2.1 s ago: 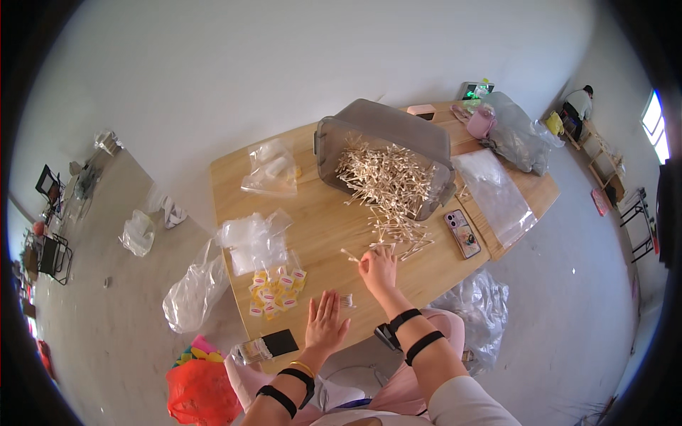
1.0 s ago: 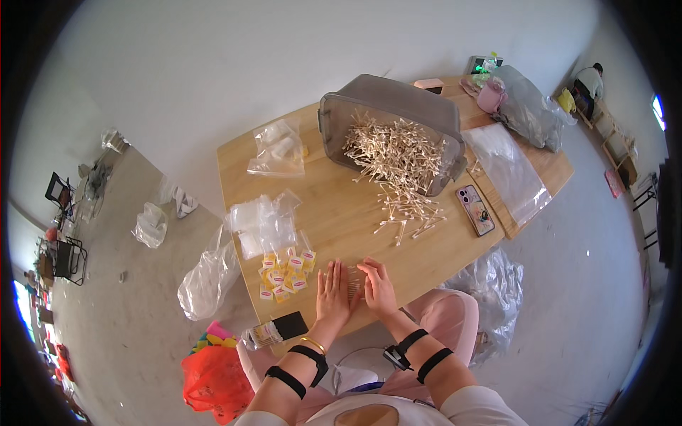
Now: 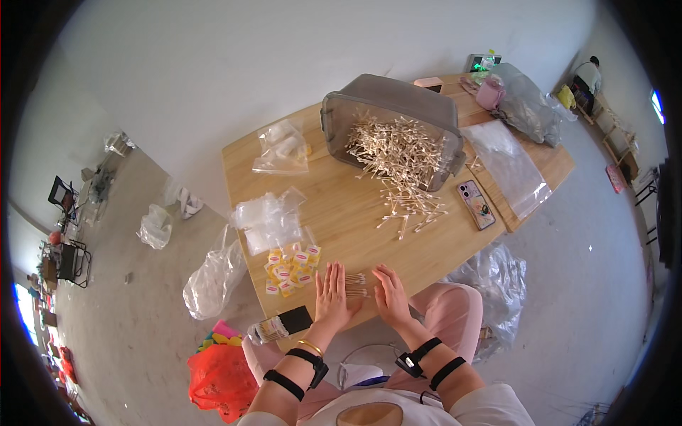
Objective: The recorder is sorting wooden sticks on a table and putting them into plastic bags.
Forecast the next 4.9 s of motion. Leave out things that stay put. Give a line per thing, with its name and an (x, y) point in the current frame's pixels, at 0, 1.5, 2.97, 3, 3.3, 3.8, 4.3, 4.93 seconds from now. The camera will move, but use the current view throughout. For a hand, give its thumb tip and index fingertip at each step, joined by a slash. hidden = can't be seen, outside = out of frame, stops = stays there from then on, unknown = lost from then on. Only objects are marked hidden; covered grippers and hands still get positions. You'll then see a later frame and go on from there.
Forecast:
small clear bag with yellow label: (267, 330) (267, 330) (279, 327) (279, 327) (278, 326) (277, 326) (269, 327) (228, 343)
bunch of wooden cotton swabs: (354, 284) (348, 286) (296, 321) (296, 321) (285, 323) hidden hidden hidden
left hand: (361, 301)/(340, 266) (360, 298)/(338, 272) (256, 318)/(270, 321) (254, 319)/(268, 323) (260, 317)/(268, 321) (275, 322)/(276, 322) (278, 318)/(279, 318) (233, 342)/(244, 330)
right hand: (378, 288)/(376, 271) (347, 299)/(355, 268) (300, 336)/(296, 304) (302, 336)/(298, 303) (290, 343)/(286, 308) (299, 325)/(295, 309) (298, 327)/(290, 319) (253, 334)/(254, 330)

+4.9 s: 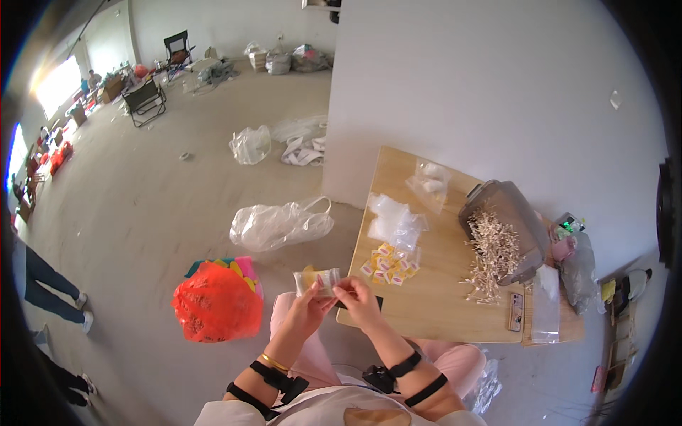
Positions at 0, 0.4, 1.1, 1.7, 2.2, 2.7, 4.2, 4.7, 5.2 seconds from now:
small clear bag with yellow label: (317, 281) (380, 304) (419, 322) (414, 332) (427, 340) (421, 345) (395, 313) (392, 314) (402, 317)
left hand: (314, 284)/(325, 282) (371, 311)/(373, 295) (397, 328)/(400, 309) (398, 331)/(399, 313) (413, 334)/(417, 318) (411, 326)/(413, 319) (394, 308)/(387, 307) (392, 311)/(384, 310) (401, 324)/(395, 316)
right hand: (336, 290)/(337, 287) (401, 301)/(402, 296) (426, 327)/(434, 320) (429, 329)/(434, 323) (434, 334)/(433, 325) (436, 329)/(430, 321) (400, 310)/(404, 313) (394, 315)/(399, 316) (405, 319)/(406, 314)

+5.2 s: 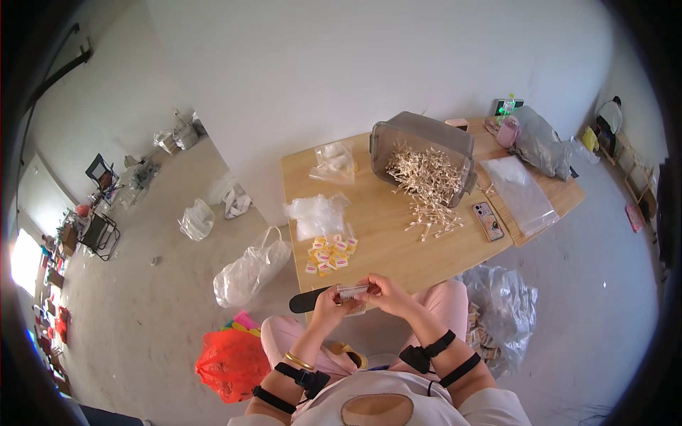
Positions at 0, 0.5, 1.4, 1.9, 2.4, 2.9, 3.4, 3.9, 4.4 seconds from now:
small clear bag with yellow label: (353, 293) (364, 301) (376, 313) (373, 307) (368, 297) (356, 308) (350, 313) (362, 322) (362, 334)
left hand: (359, 299)/(353, 294) (361, 312)/(357, 300) (373, 327)/(369, 312) (359, 315)/(362, 298) (343, 309)/(339, 283) (348, 306)/(345, 285) (339, 308)/(339, 290) (363, 335)/(357, 321) (361, 344)/(347, 331)
right hand: (357, 294)/(359, 288) (369, 312)/(369, 295) (375, 319)/(372, 306) (385, 297)/(376, 289) (392, 294)/(394, 289) (377, 299)/(372, 310) (380, 298)/(378, 305) (380, 318)/(380, 304) (380, 332)/(377, 324)

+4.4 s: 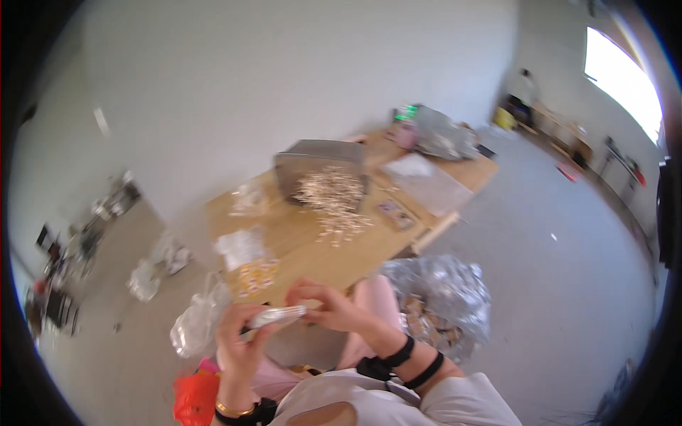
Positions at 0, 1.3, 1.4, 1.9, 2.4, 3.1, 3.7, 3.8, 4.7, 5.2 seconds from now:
small empty clear bag: hidden hidden hidden hidden hidden (256, 233) (263, 289) (264, 293) stops
left hand: (276, 323)/(261, 313) (300, 329)/(292, 318) (286, 330)/(279, 322) (256, 304)/(253, 301) (254, 246)/(248, 237) (256, 234)/(252, 233) (256, 288)/(254, 285) (255, 292)/(252, 289) (244, 294)/(244, 293) (252, 306)/(246, 301)
right hand: (295, 315)/(291, 308) (421, 304)/(420, 307) (405, 289)/(403, 293) (311, 291)/(312, 279) (310, 296)/(311, 278) (307, 298)/(308, 280) (276, 274)/(277, 278) (275, 284)/(278, 285) (279, 296)/(279, 295) (278, 297)/(281, 295)

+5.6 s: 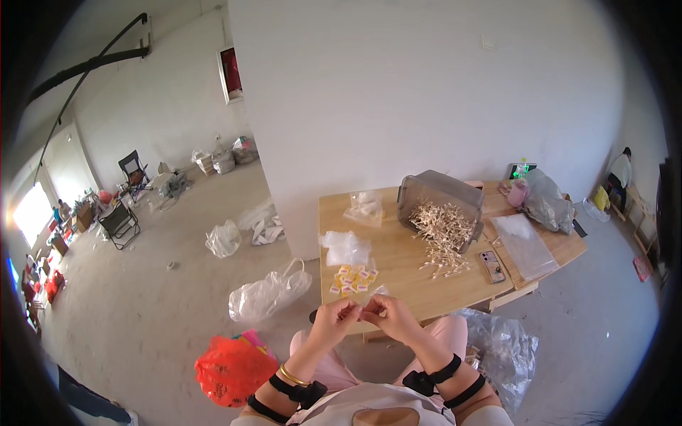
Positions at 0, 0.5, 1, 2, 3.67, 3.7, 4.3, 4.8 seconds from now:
small empty clear bag: (369, 299) (360, 310) (354, 316) (295, 327) (321, 316) stops
bunch of wooden cotton swabs: hidden hidden hidden hidden (447, 269) (447, 269) (444, 271) (419, 287)
left hand: (361, 309)/(358, 308) (355, 315)/(352, 317) (372, 329)/(359, 288) (307, 339)/(298, 322) (377, 329)/(374, 309) (377, 329)/(374, 308) (374, 332)/(372, 311) (381, 330)/(375, 305)
right hand: (361, 314)/(367, 312) (363, 315)/(365, 317) (362, 313)/(363, 312) (376, 321)/(374, 327) (446, 297)/(449, 290) (450, 294)/(453, 285) (438, 279)/(437, 262) (399, 299)/(400, 289)

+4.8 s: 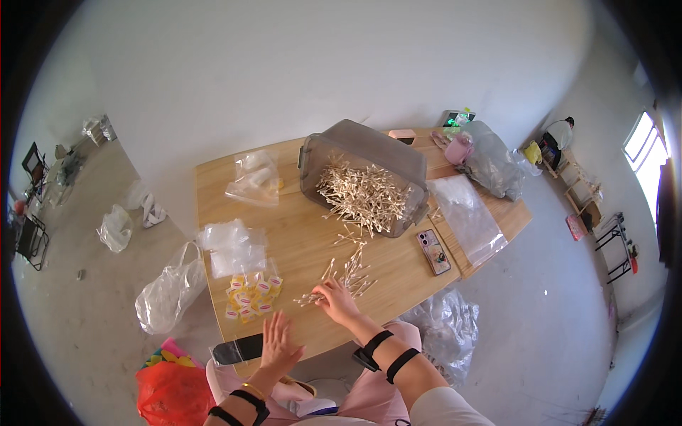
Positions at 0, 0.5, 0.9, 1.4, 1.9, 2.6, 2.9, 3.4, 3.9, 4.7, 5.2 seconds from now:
bunch of wooden cotton swabs: (341, 283) (337, 290) (338, 293) (338, 295) (331, 298) (333, 303) (331, 307) (329, 303) (316, 307) (320, 303) (322, 299)
left hand: (304, 348)/(289, 319) (332, 315)/(313, 273) (341, 317)/(329, 267) (326, 311)/(323, 290) (319, 321)/(324, 303) (324, 317)/(321, 291) (322, 318)/(326, 299) (323, 317)/(317, 288) (314, 329)/(302, 294) (311, 314)/(310, 289) (330, 318)/(316, 290)
right hand: (317, 302)/(316, 291) (360, 300)/(352, 276) (351, 291)/(331, 263) (362, 288)/(362, 282) (334, 282)/(334, 278) (360, 295)/(356, 284) (359, 282)/(359, 279) (365, 288)/(366, 282) (323, 283)/(323, 282) (334, 294)/(332, 283) (339, 296)/(338, 283)

